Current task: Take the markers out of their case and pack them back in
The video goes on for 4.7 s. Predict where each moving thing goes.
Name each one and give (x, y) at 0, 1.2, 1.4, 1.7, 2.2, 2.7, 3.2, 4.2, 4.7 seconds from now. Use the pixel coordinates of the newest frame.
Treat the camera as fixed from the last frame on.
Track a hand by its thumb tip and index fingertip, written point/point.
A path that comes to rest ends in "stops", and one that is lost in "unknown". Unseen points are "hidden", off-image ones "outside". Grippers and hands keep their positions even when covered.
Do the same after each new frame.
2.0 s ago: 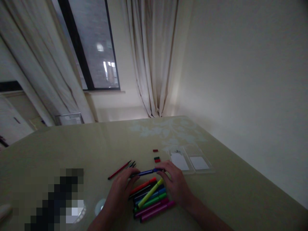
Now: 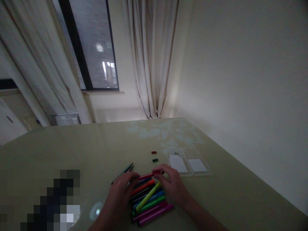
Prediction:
red marker: (147, 175) (136, 173) stops
dark green marker: (123, 173) (123, 169) (137, 171) (140, 174) (141, 175) (143, 176) (145, 177) (139, 176) (139, 176)
dark green marker cap: (155, 160) (158, 167) (157, 168) (157, 169) (157, 168) (156, 172) (155, 173) hidden hidden
brown marker cap: (154, 153) (154, 153) (154, 153) (154, 153) (154, 153) (154, 153) (154, 153) (143, 158) (140, 162)
left hand: (137, 178)/(140, 179) (119, 173)/(120, 173) (130, 174)/(132, 172) (134, 177)/(137, 176) (135, 176)/(138, 175) (137, 177)/(140, 176) (140, 178)/(142, 177) (125, 169)/(128, 172) (129, 171)/(130, 172)
right hand: (155, 173)/(153, 173) (158, 169)/(156, 169) (157, 170)/(155, 168) (156, 171)/(154, 169) (157, 170)/(156, 168) (154, 173)/(153, 171) (154, 172)/(152, 171) (144, 159)/(141, 159) (139, 162)/(136, 163)

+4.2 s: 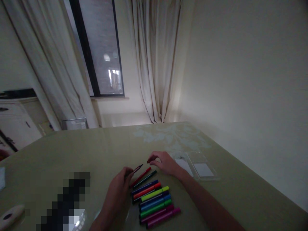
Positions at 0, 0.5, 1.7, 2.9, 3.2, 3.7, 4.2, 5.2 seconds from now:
clear plastic marker case: (195, 167) (195, 167) (187, 167) (175, 177) stops
pink marker: (163, 218) (163, 218) (171, 214) (146, 178) (150, 173) (154, 164) (167, 162) (159, 172)
bright green marker: (156, 209) (156, 209) (164, 204) (138, 184) stops
yellow marker: (154, 194) (154, 194) (162, 190) (137, 173) stops
orange marker: (147, 191) (147, 191) (157, 185) (130, 173) stops
light blue marker: (155, 203) (155, 203) (164, 200) hidden hidden hidden (140, 175) (140, 175)
magenta marker: (157, 215) (157, 215) (163, 209) hidden hidden hidden (133, 193) (133, 193)
red marker: (141, 176) (141, 176) (148, 177) (127, 167) stops
dark green marker: (145, 178) (145, 178) (154, 176) (131, 168) stops
brown marker: (135, 171) (139, 171) (140, 177) (125, 165) stops
indigo marker: (154, 199) (154, 199) (160, 193) hidden hidden hidden (133, 180) (133, 180)
left hand: (133, 172)/(135, 175) (136, 173)/(137, 175) (168, 215)/(153, 176) (144, 181)/(144, 183) (144, 180)/(144, 178) (147, 186)/(143, 182) (155, 206)/(162, 190) (157, 206)/(164, 194)
right hand: (150, 162)/(147, 162) (146, 165)/(143, 166) (187, 163)/(187, 160) (159, 163)/(159, 163) (150, 166)/(151, 167) (148, 162)/(146, 159) (159, 154)/(158, 152) (155, 163)/(155, 162)

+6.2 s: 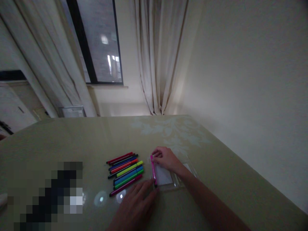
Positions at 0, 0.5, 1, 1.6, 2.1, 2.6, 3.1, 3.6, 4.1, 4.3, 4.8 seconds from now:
bright green marker: (129, 180) (129, 180) (137, 173) (138, 172) (146, 162) (145, 165) (145, 167) (158, 170) (157, 171) (157, 171) (154, 173)
left hand: (148, 199)/(159, 191) (150, 198)/(160, 191) (134, 180)/(133, 181) (134, 180)/(134, 175) (140, 178)/(139, 171) (142, 179)/(143, 174) (145, 182)/(149, 173) (148, 196)/(161, 186) (152, 197)/(163, 190) stops
right hand: (153, 161)/(151, 157) (154, 165)/(152, 160) (144, 169)/(144, 167) (145, 169)/(143, 169) (153, 145)/(154, 147) (149, 147)/(151, 148) (146, 156)/(147, 152) (154, 161)/(156, 160) (157, 164)/(156, 159) (158, 164)/(158, 161) (144, 165)/(139, 160)

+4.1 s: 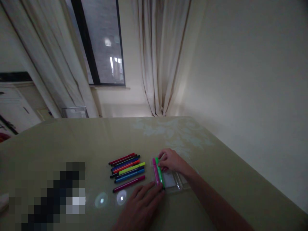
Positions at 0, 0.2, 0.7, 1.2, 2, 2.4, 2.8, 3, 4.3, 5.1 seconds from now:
bright green marker: (160, 174) (160, 174) (158, 175) (155, 178) stops
yellow marker: (131, 169) (131, 169) (131, 169) (142, 162) (157, 176) (158, 176) (159, 181) stops
orange marker: (127, 167) (127, 167) (127, 167) (127, 167) (127, 167) (127, 167) (127, 167) (129, 166) (156, 168) (163, 174)
left hand: (154, 201)/(165, 193) (154, 200)/(165, 194) (155, 201)/(166, 193) (155, 200)/(164, 193) (152, 195)/(159, 191) (153, 197)/(161, 190) (126, 181)/(136, 172) (111, 178)/(122, 165) (146, 187)/(152, 182) (155, 203)/(167, 193)
right hand: (159, 166)/(158, 161) (160, 166)/(160, 163) (146, 167)/(141, 162) (152, 152)/(151, 152) (156, 158)/(154, 158) (158, 165)/(157, 161) (151, 161)/(149, 160) (148, 164)/(143, 162) (154, 154)/(154, 152) (161, 168)/(160, 162)

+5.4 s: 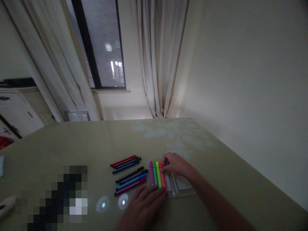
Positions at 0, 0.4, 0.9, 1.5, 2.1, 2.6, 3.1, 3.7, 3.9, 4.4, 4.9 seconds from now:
orange marker: (163, 176) (165, 187) stops
light blue marker: (131, 183) (131, 183) (131, 183) (131, 183) (139, 171) (147, 167) (167, 177) (166, 178) (167, 181) (163, 167) (163, 167)
indigo marker: (133, 178) (133, 178) (139, 178) (139, 175) (133, 185) stops
left hand: (155, 203)/(166, 193) (132, 180)/(134, 178) (134, 180)/(137, 178) (132, 178)/(134, 178) (136, 176)/(138, 173) (144, 180)/(148, 174) (152, 201)/(166, 189) (148, 198)/(161, 189) (153, 197)/(166, 189) (157, 197)/(168, 192) (119, 165)/(121, 156)
right hand: (162, 172)/(164, 167) (152, 165)/(149, 166) (147, 172)/(145, 174) (145, 170)/(144, 172) (144, 167)/(144, 167) (149, 162)/(149, 161) (165, 167)/(163, 164) (166, 170)/(165, 173) (165, 172)/(161, 170) (165, 182)/(157, 185) (164, 180)/(158, 183)

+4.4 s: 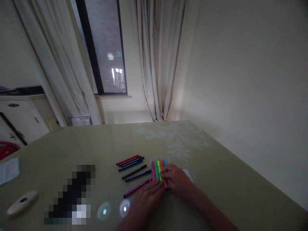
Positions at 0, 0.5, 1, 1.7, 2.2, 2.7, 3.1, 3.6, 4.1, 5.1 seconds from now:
magenta marker: (137, 188) (137, 188) (137, 188) (137, 188) (137, 188) (137, 188) (137, 188) (137, 188) (146, 181) (163, 166)
red marker: (129, 162) (131, 160) (136, 166) (161, 168) (163, 169) (175, 167) (172, 171) stops
dark green marker: (132, 163) (134, 162) (136, 170) stops
brown marker: (128, 160) (130, 159) (131, 162) (132, 169) stops
dark blue marker: (131, 166) (133, 164) (136, 172) (143, 166) stops
black marker: (134, 172) (134, 172) (137, 176) (135, 180) stops
left hand: (159, 192)/(169, 187) (123, 164)/(124, 157) (128, 168)/(131, 166) (157, 183)/(157, 177) (160, 188)/(161, 178) (160, 197)/(165, 186) (157, 194)/(166, 188) (158, 194)/(166, 189) (142, 185)/(142, 186) (155, 188)/(156, 180)
right hand: (166, 178)/(159, 181) (165, 177)/(160, 180) (165, 177)/(160, 180) (161, 167)/(160, 168) (161, 168)/(160, 167) (170, 163)/(170, 163) (167, 168)/(168, 167) (169, 174)/(168, 173) (168, 166)/(166, 168) (162, 169)/(160, 167)

